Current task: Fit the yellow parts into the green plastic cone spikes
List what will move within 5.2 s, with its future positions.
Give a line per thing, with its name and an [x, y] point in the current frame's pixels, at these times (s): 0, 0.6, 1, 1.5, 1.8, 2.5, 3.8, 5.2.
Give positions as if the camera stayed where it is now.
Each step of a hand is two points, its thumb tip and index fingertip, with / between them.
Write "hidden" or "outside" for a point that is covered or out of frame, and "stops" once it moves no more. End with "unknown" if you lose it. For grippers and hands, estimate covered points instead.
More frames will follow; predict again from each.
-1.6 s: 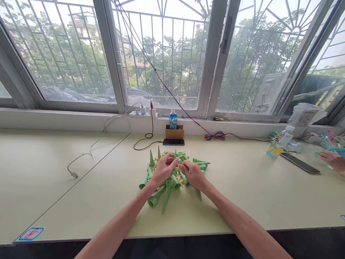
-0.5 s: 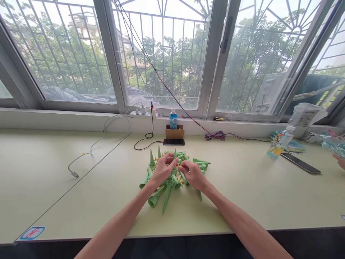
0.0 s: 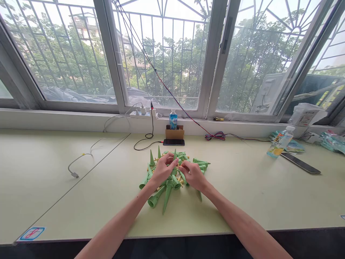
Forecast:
green plastic cone spike: [175, 160] [175, 159] [175, 159] [175, 159] [175, 160] [175, 160] [176, 164] [166, 149]
small yellow valve part: [178, 166] [177, 167] [178, 167] [178, 167] [178, 167] [178, 166] [182, 164] [170, 152]
left hand: [179, 159]/[176, 162] [179, 159]/[176, 161] [179, 159]/[177, 161] [180, 159]/[177, 162] [180, 160]/[177, 162] [180, 160]/[175, 163] [183, 163]/[180, 163] [169, 153]/[168, 153]
right hand: [180, 167]/[183, 172] [179, 168]/[180, 169] [179, 168]/[181, 170] [179, 168]/[181, 172] [179, 169]/[181, 173] [180, 168]/[182, 173] [186, 159]/[184, 164] [188, 158]/[185, 161]

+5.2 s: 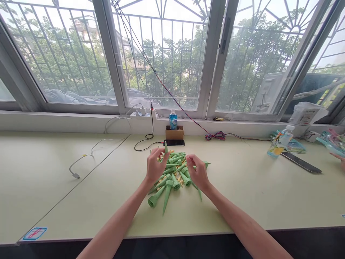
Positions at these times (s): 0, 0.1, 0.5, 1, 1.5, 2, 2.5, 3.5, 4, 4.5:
green plastic cone spike: [166, 150] [159, 147] [147, 144] [151, 148] [153, 150] stops
small yellow valve part: [170, 152] [164, 146] [151, 142] [155, 150] [156, 151] [157, 151] hidden hidden hidden hidden
green plastic cone spike: hidden hidden hidden hidden hidden hidden hidden [170, 166] [169, 159] [169, 157]
left hand: [169, 153]/[168, 153] [163, 149]/[161, 149] [150, 145]/[149, 144] [155, 149]/[154, 151] [157, 150]/[156, 152] [157, 151]/[156, 152] [161, 152]/[159, 152] [169, 168]/[171, 168] [171, 158]/[170, 159] [172, 157]/[168, 159]
right hand: [189, 158]/[185, 161] [188, 158]/[184, 162] [188, 159]/[185, 162] [188, 159]/[184, 163] [188, 160]/[185, 165] [187, 160]/[184, 165] [187, 160]/[184, 166] [181, 166]/[182, 171] [181, 177]/[179, 178] [179, 179]/[176, 180]

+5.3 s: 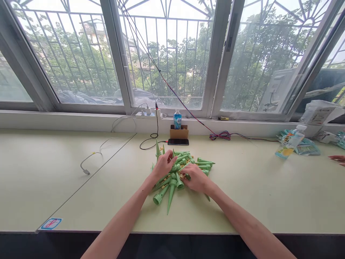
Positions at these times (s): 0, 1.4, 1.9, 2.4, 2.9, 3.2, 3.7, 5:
right hand: [183, 178]/[180, 178] [181, 175]/[182, 180] [182, 176]/[184, 183] [183, 168]/[184, 175] [186, 163]/[186, 170] stops

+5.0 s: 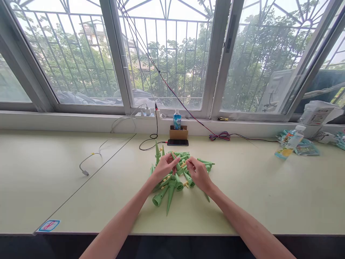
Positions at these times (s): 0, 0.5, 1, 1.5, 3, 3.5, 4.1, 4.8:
green plastic cone spike: [176, 160] [176, 160] [176, 161] [176, 161] [182, 163] [184, 162] [184, 159] [182, 161]
small yellow valve part: [184, 165] [183, 165] [183, 166] [182, 166] [191, 159] [192, 159] [190, 160] [188, 161]
left hand: [180, 159]/[177, 162] [180, 158]/[177, 162] [181, 160]/[177, 163] [180, 159]/[177, 162] [180, 157]/[183, 161] [185, 163]/[185, 166] [186, 168]/[185, 163] [186, 167]/[183, 168]

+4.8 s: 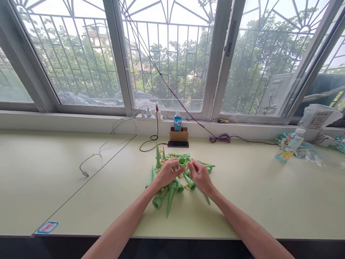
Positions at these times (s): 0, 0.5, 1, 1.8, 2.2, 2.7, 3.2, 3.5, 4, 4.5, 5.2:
left hand: [187, 168]/[183, 170] [184, 167]/[185, 160] [181, 159]/[184, 158] [183, 163]/[184, 156] [182, 161]/[183, 155] [178, 155]/[185, 161] [187, 163]/[186, 162] [187, 164]/[185, 170] [187, 167]/[184, 167] [186, 168]/[185, 165] [186, 167]/[186, 164]

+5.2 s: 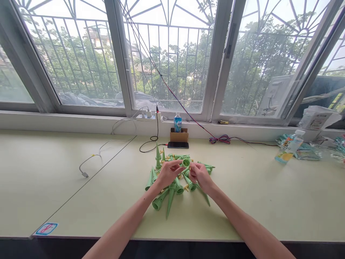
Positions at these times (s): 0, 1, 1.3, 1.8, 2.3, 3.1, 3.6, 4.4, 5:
green plastic cone spike: [186, 163] [187, 166] [187, 167] [188, 167] [188, 169] [187, 169] [187, 169] [180, 167] [181, 169]
left hand: [186, 168]/[186, 165] [184, 164]/[186, 159] [185, 166]/[187, 160] [187, 171]/[188, 160] [189, 176]/[190, 163] [190, 176]/[191, 164] [188, 175]/[191, 158] [183, 163]/[182, 162] [185, 166]/[180, 176]

